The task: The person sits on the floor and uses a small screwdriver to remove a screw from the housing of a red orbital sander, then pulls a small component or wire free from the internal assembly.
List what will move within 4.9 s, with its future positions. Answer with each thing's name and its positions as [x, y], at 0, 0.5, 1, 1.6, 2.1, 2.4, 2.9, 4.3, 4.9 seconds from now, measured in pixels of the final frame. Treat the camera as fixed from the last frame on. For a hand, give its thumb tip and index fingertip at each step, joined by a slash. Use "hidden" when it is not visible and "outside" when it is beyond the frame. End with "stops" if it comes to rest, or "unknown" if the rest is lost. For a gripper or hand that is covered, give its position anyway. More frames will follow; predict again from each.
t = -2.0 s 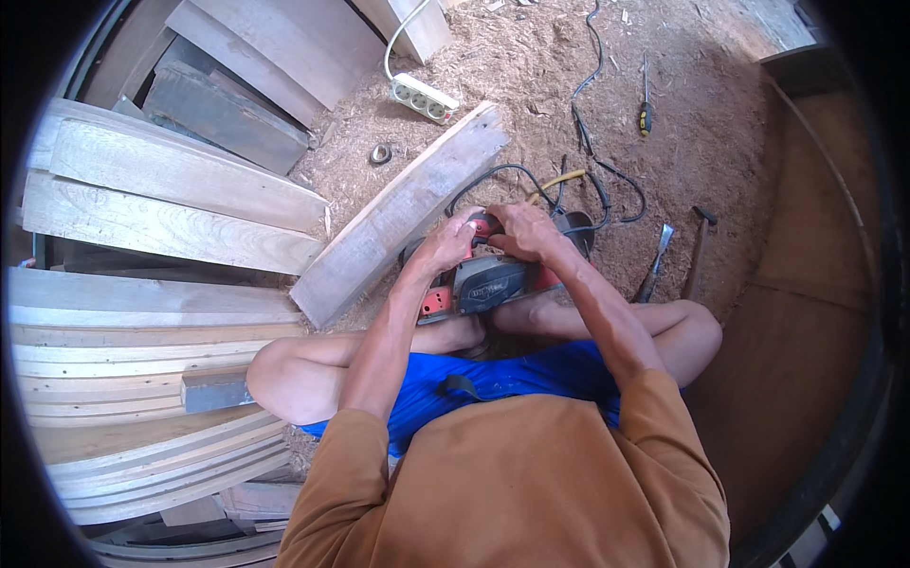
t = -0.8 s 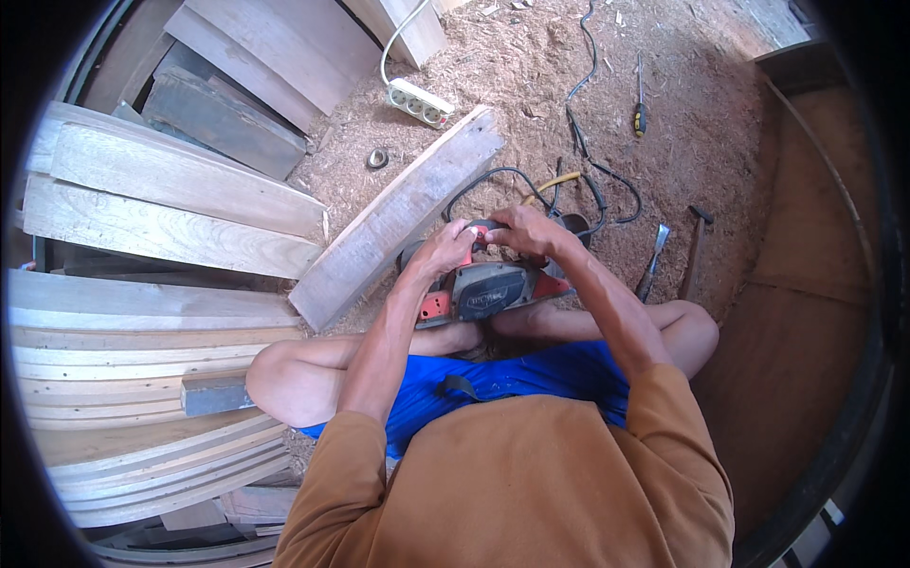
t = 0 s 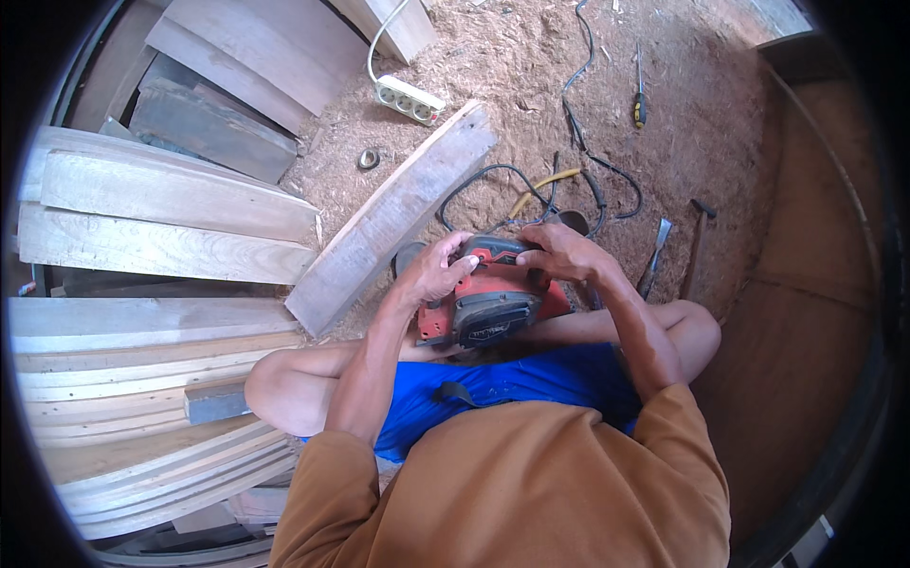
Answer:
red and black electric planer: [491, 302] [485, 301] [485, 297] [484, 295] [485, 295] [486, 297] [492, 307] [487, 319] [461, 329]
red and gray handle cover: [495, 248] [490, 238] [477, 235] [473, 234] [482, 233] [484, 235] [502, 263] [500, 281] [458, 296]
black power cord with yellow wrap: [556, 177] [556, 177] [556, 177] [556, 177] [556, 177] [556, 177] [556, 177] [588, 241] [575, 247]
left hand: [474, 260]/[477, 243] [473, 248]/[478, 238] [473, 247]/[476, 241] [475, 244]/[481, 234] [470, 245]/[477, 235] [470, 263]/[477, 234] [471, 289]/[478, 250] [498, 291]/[508, 270] [452, 313]/[469, 282]
right hand: [522, 261]/[518, 252] [499, 261]/[497, 219] [476, 267]/[485, 233] [479, 262]/[483, 225] [489, 248]/[483, 219] [497, 251]/[488, 229] [565, 257]/[559, 238] [567, 280]/[552, 263] [492, 335]/[502, 294]

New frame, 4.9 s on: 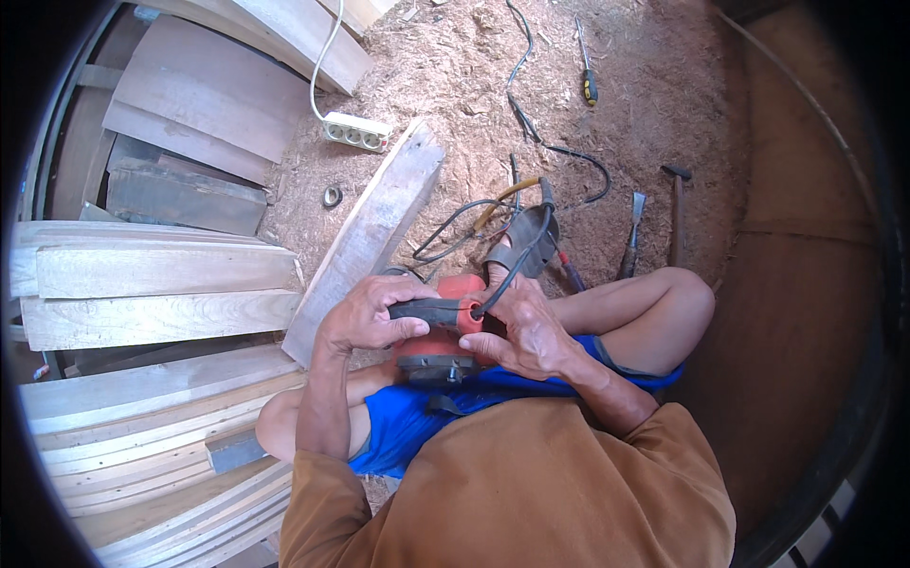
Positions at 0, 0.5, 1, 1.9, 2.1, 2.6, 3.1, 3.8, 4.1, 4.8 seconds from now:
red and black electric planer: [441, 346] [441, 357] [463, 341] [447, 341] [454, 339] [460, 331] [471, 338] [477, 326] stops
red and gray handle cover: [432, 315] [444, 322] [436, 318] [436, 299] [455, 292] [462, 286] [506, 304] [486, 285] stops
black power cord with yellow wrap: [529, 248] [529, 248] [529, 248] [545, 272] [566, 258] [582, 257] [596, 240] [590, 248] [576, 238] [593, 256]
left hand: [424, 335]/[436, 302] [468, 345]/[447, 306] [458, 339]/[439, 304] [460, 311]/[441, 288] [476, 300]/[455, 282] [478, 294]/[465, 276] [514, 305]/[509, 284] [526, 251]/[514, 247] [542, 242]/[554, 215] [568, 240]/[573, 254]
right hand: [465, 350]/[469, 308] [467, 347]/[476, 318] [553, 266]/[539, 256] [570, 241]/[565, 225] [613, 227]/[602, 211] [622, 268]/[613, 246] [633, 243]/[623, 218] [622, 270]/[605, 242] [600, 257]/[593, 234] [633, 258]/[618, 244]

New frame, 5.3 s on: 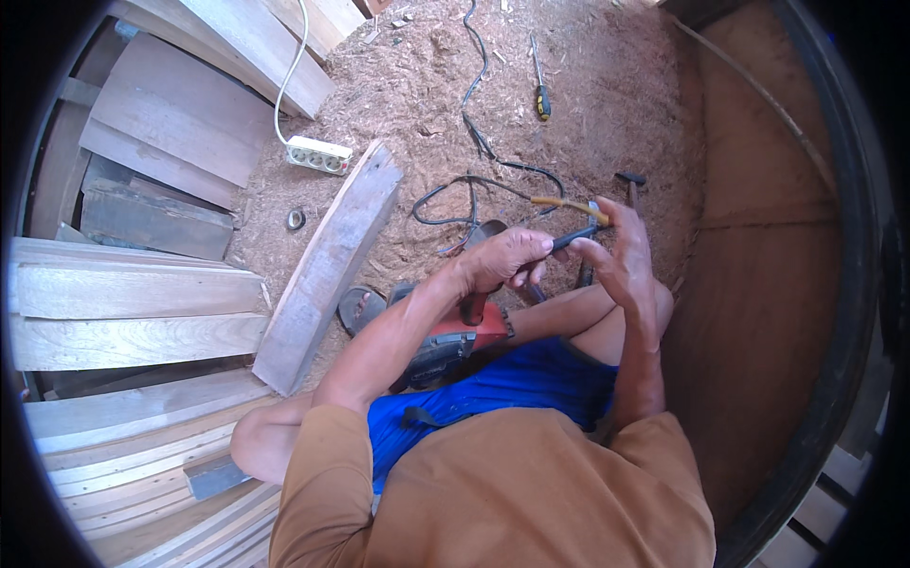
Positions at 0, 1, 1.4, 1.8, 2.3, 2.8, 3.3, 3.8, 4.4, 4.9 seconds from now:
red and black electric planer: [446, 338] [433, 340] [432, 338] [435, 335] [435, 339] [425, 343] [415, 333] [409, 331] [407, 326] [415, 320]
red and gray handle cover: [471, 307] [442, 301] [443, 296] [451, 290] [448, 290] [445, 288] [425, 281] [412, 278] [397, 272] [405, 256]
black power cord with yellow wrap: [572, 237] [560, 250] [531, 255] [536, 262] [508, 283] [521, 261] stops
left hand: [552, 239]/[554, 266] [494, 291]/[494, 289] [483, 284]/[484, 286] [442, 282]/[453, 277] [429, 301]/[431, 277] [425, 302]/[436, 271] [414, 275]/[416, 254] [392, 249]/[418, 266] [373, 232]/[411, 255] [401, 246]/[417, 251]
right hand: [590, 230]/[603, 201] [615, 201]/[602, 196] [552, 227]/[541, 229] [512, 262]/[507, 263] [502, 284]/[512, 273] [457, 300]/[458, 263] [440, 295]/[442, 273] [434, 295]/[435, 271] [418, 294]/[419, 259] [427, 267]/[423, 239]

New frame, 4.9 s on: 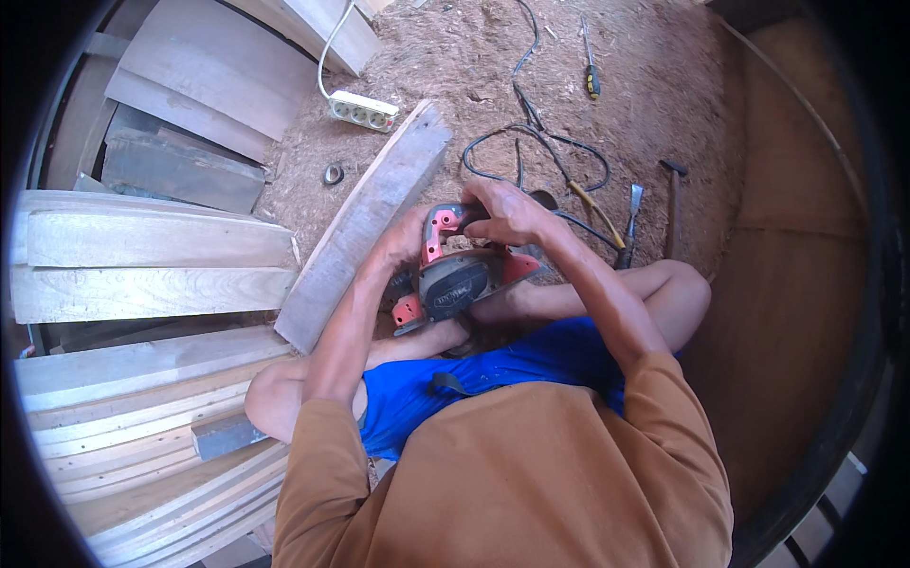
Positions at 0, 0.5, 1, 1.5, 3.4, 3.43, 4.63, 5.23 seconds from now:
black power cord with yellow wrap: [576, 222] [537, 219] [535, 218] [537, 218] [525, 212] [523, 212] [531, 228] [526, 223]
left hand: [446, 207]/[460, 214] [454, 226]/[453, 217] [428, 250]/[447, 216] [397, 209]/[431, 200] [407, 211]/[445, 205] [407, 211]/[445, 205] [425, 220]/[454, 218] [424, 208]/[451, 211]
right hand: [472, 230]/[470, 201] [543, 229]/[530, 214] [537, 228]/[526, 216] [534, 230]/[524, 217] [523, 227]/[507, 216] [523, 228]/[507, 216] [534, 242]/[521, 233] [522, 250]/[499, 229]

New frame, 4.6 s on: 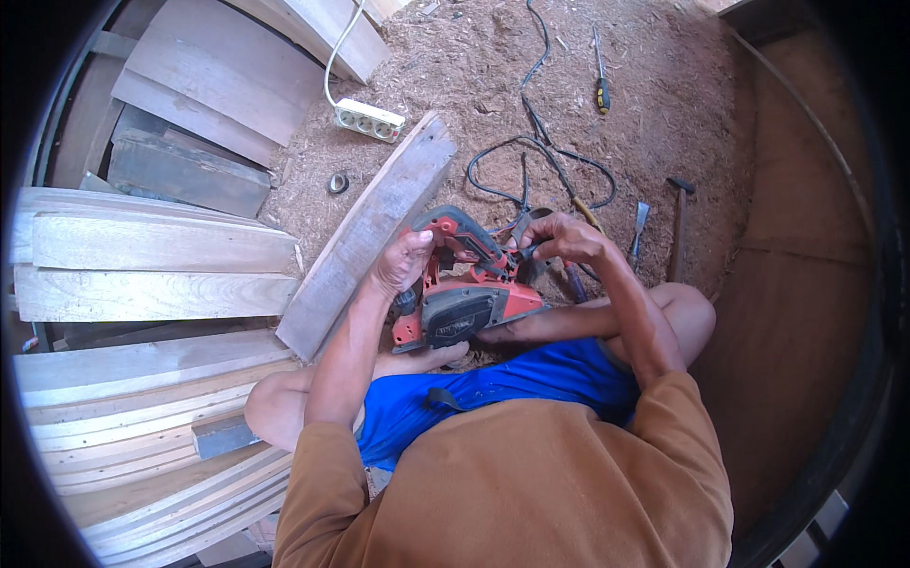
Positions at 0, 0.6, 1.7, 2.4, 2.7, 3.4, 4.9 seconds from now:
red and black electric planer: [462, 307] [461, 301] [462, 317] [459, 315] [457, 323] stops
red and gray handle cover: [468, 233] [468, 226] [478, 233] [493, 241] [468, 223] stops
black power cord with yellow wrap: [532, 250] [526, 245] [533, 274] [541, 285] stops
left hand: [426, 236]/[456, 234] [426, 223]/[454, 227] [441, 247]/[444, 255] [467, 230]/[460, 225] [498, 293]/[508, 247] [488, 279]/[507, 249] [496, 283]/[509, 265]
right hand: [536, 259]/[523, 250] [524, 266]/[502, 244] [528, 287]/[519, 271] [536, 299]/[529, 281] [536, 296]/[531, 279] [538, 299]/[529, 282] [533, 295]/[525, 285]

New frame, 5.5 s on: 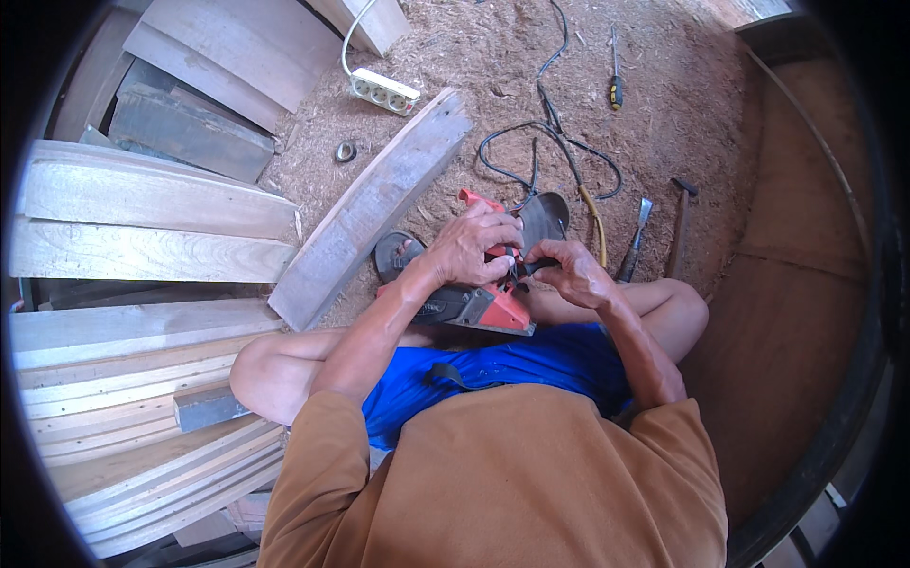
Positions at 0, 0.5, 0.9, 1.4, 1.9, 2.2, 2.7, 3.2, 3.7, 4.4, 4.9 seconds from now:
red and gray handle cover: [485, 202] [483, 199] [486, 203] [484, 199] [489, 199] [489, 199] [490, 199] [491, 199] [489, 198] [490, 204] [504, 200]
left hand: [504, 264]/[514, 245] [505, 260]/[516, 242] [505, 265]/[516, 246] [505, 273]/[519, 248] [499, 272]/[516, 249] [499, 273]/[515, 250] [500, 273]/[515, 252] [499, 272]/[517, 254] [501, 275]/[518, 253] [515, 279]/[526, 254] [494, 263]/[510, 246]

